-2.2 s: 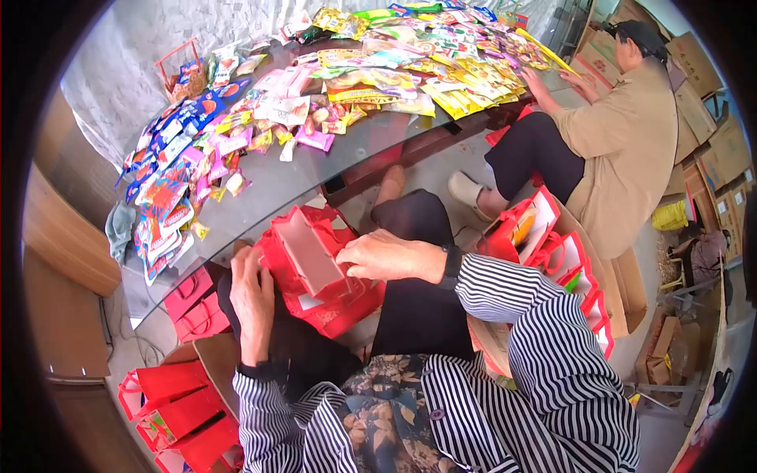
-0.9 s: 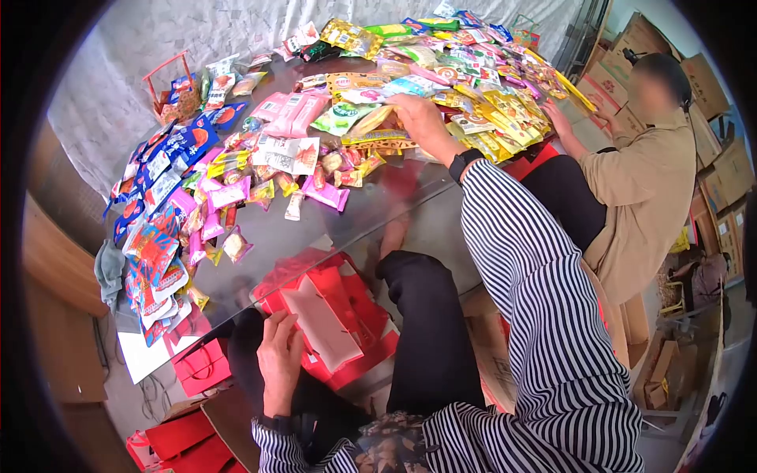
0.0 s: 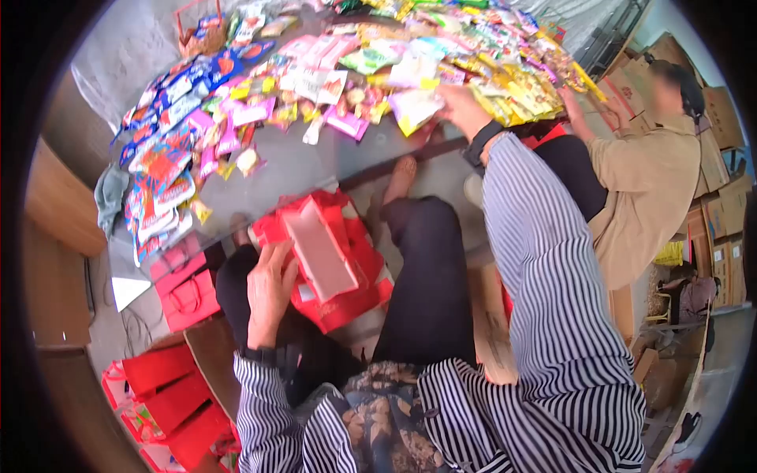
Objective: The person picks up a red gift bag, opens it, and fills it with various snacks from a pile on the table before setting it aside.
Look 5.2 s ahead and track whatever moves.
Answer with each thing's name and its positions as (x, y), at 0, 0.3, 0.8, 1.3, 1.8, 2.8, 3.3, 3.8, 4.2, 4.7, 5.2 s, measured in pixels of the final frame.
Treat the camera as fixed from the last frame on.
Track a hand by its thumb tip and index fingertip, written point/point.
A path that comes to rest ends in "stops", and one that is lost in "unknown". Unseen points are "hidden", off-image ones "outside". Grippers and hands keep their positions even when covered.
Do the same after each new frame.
handful of small wrapped snacks: hidden (373, 106) (373, 106) (356, 103) (357, 98) (319, 223) (313, 257) stops
bright pink wrapped snack bar: (345, 123) (345, 123) (345, 123) (345, 123) (345, 123) (345, 123) (345, 123) (345, 123) (345, 123) (337, 123) (314, 240)
right hand: (436, 81)/(432, 81) (444, 94)/(444, 94) (389, 118)/(381, 95) (365, 112)/(352, 89) (357, 110)/(351, 91) (313, 217)/(311, 203) (309, 238)/(306, 216) (360, 237)/(359, 228) (356, 158)/(354, 143) (332, 132)/(344, 117) (311, 244)/(305, 222)

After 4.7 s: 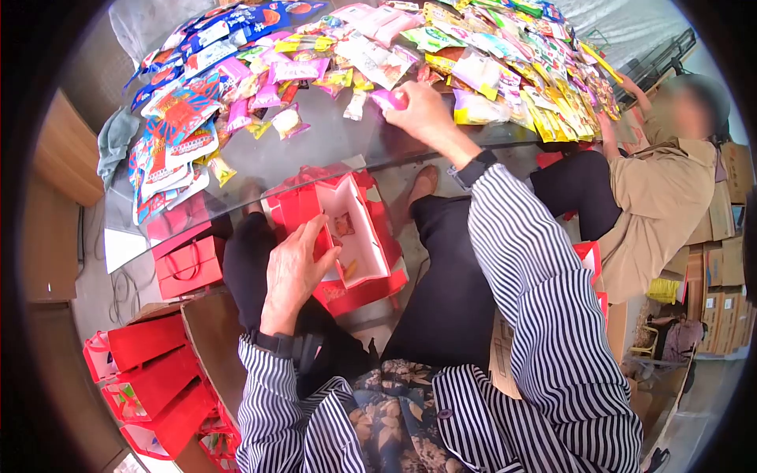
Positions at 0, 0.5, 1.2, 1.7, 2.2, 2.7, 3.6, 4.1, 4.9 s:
red gift bag: (351, 233) (357, 250) (355, 235) (352, 234) (353, 236) (351, 238) (354, 241) (360, 238) (365, 239)
bright pink wrapped snack bar: (388, 101) (345, 223) (347, 253) (347, 253) (347, 253) (347, 253) hidden hidden hidden
white and red snack packet: (374, 60) (374, 60) (374, 60) (374, 60) (370, 57) (376, 60) (357, 260) stops
left hand: (335, 249)/(323, 216) (334, 249)/(324, 217) (340, 254)/(331, 225) (334, 254)/(326, 223) (335, 256)/(325, 226) (332, 253)/(324, 224) (331, 253)/(325, 224) (336, 255)/(330, 225) (343, 256)/(338, 226)
right hand: (387, 109)/(401, 95) (348, 227)/(344, 201) (410, 185)/(404, 170) (395, 71)/(394, 80) (391, 65)/(394, 71) (404, 46)/(400, 43) (374, 246)/(379, 242) (393, 232)/(398, 230) (462, 177)/(463, 174)

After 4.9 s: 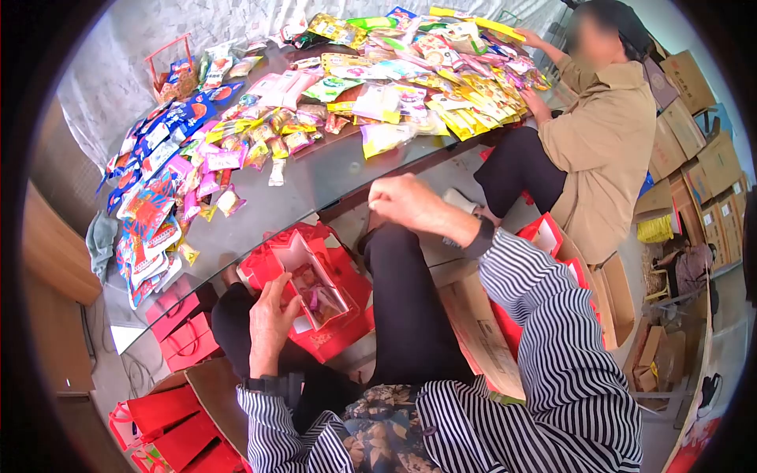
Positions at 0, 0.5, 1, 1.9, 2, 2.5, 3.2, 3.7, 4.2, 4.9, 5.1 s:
red gift bag: (312, 281) (303, 278) (302, 278) (304, 279) (303, 279) (306, 279) (301, 278) (295, 273) (290, 273) (303, 301) (303, 288)
white and green snack pouch: (331, 88) (331, 88) (339, 76) (339, 140) stops
pale pink snack pouch: (287, 90) (287, 90) (287, 90) (287, 90) (287, 90) (287, 90) (287, 90) (287, 90) (288, 80) (304, 255) (297, 275)
left hand: (298, 301)/(288, 277) (293, 299)/(281, 276) (290, 300)/(277, 276) (292, 301)/(280, 276) (289, 303)/(278, 277) (294, 303)/(282, 277) (292, 303)/(279, 279) (284, 300)/(274, 273) (277, 302)/(265, 275) (274, 304)/(270, 285) (278, 305)/(276, 286)
right hand: (374, 204)/(376, 201) (352, 118)/(342, 105) (357, 82)/(350, 60) (374, 127)/(371, 126) (372, 132)/(369, 132) (338, 195)/(327, 198) (335, 191)/(328, 194) (312, 85)/(313, 89) (297, 73)/(300, 74) (316, 258)/(321, 246) (314, 281)/(320, 271)

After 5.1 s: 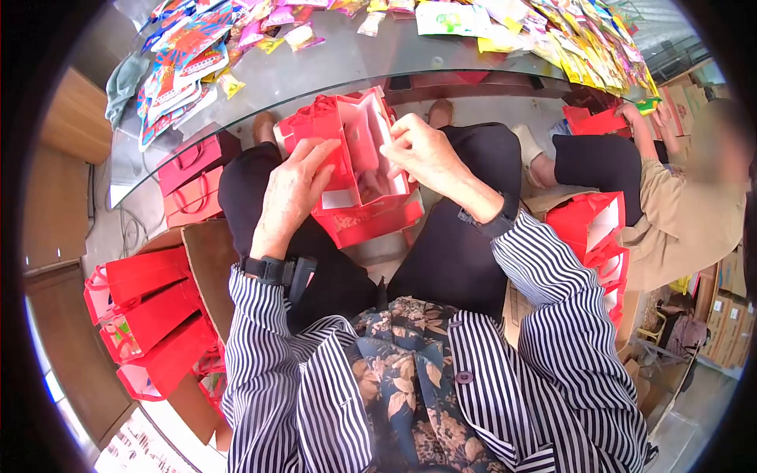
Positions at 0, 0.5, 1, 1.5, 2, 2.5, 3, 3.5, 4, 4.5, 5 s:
red gift bag: (369, 154) (372, 152) (368, 155) (357, 142) (365, 153) (367, 144) (365, 139) (368, 138) (366, 144) (364, 141) (362, 138)
pale pink snack pouch: (369, 136) (370, 151) (363, 153) (346, 171) (345, 158) (343, 147) stops
round cake in yellow and lilac wrapper: (508, 8) (508, 8) (508, 8) (508, 8) (508, 8) (508, 8) (503, 6) outside (552, 23) (550, 41) hidden
left hand: (330, 166)/(336, 142) (331, 165)/(340, 143) (338, 178)/(347, 165) (334, 170)/(339, 160) (334, 170)/(341, 159) (337, 173)/(343, 160) (333, 169)/(338, 156) (335, 168)/(339, 154) (336, 169)/(340, 158) (332, 173)/(335, 161) (331, 166)/(334, 154)
right hand: (387, 149)/(396, 141) (413, 128)/(405, 123) (367, 152)/(365, 156) (337, 157)/(335, 143) (357, 140)/(341, 136) (529, 55)/(522, 47) (501, 25)/(515, 10) (551, 7)/(546, 5) (558, 29)/(555, 23) (569, 44)/(581, 37) outside

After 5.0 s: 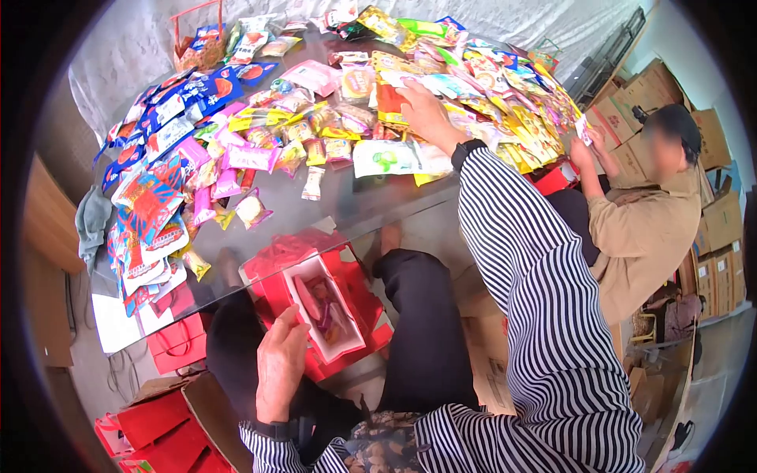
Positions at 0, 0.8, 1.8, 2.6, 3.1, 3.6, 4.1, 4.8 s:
red gift bag: (323, 310) (313, 316) (303, 312) (312, 323) (317, 329) (323, 324) (322, 324) (325, 318)
blue snack packet: (252, 72) (252, 72) (182, 59) (356, 312) (340, 318) (332, 316) stops
right hand: (404, 107)/(399, 91) (282, 146)/(266, 130) (184, 72)/(180, 62) (326, 313)/(329, 314) (318, 300)/(310, 308) (327, 306)/(324, 306) (333, 320)/(328, 319) (440, 218)/(433, 201)

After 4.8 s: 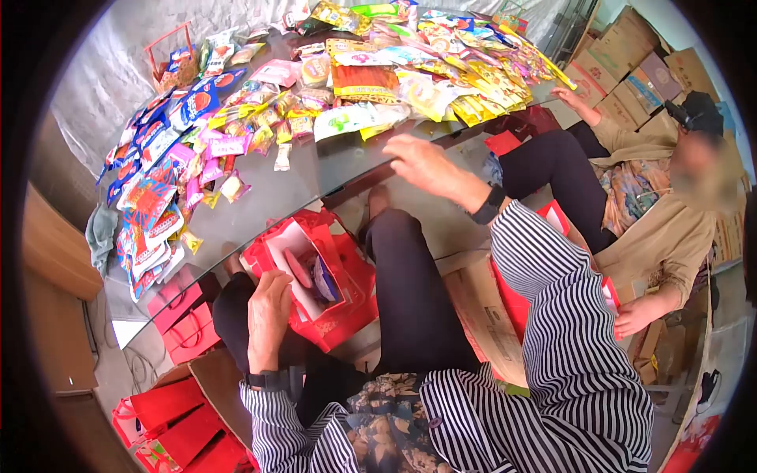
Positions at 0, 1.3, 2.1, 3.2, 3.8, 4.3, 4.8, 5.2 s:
red gift bag: (302, 270) (296, 265) (292, 264) (287, 259) (287, 260) (292, 259) (308, 271) (318, 268)
pale pink snack pouch: (276, 73) (276, 73) (276, 73) (273, 75) (268, 60) (278, 45) (315, 204) (344, 247)
left hand: (288, 288)/(289, 281) (281, 286)/(281, 277) (280, 283)/(280, 273) (278, 287)/(275, 272) (279, 286)/(275, 273) (280, 285)/(279, 270) (293, 289)/(295, 278) (296, 285)/(298, 278)
right hand: (395, 165)/(388, 151) (370, 74)/(365, 68) (336, 77)/(332, 76) (284, 75)/(292, 63) (277, 65)/(283, 54) (304, 33)/(304, 28) (346, 170)/(336, 165) (351, 215)/(345, 209)

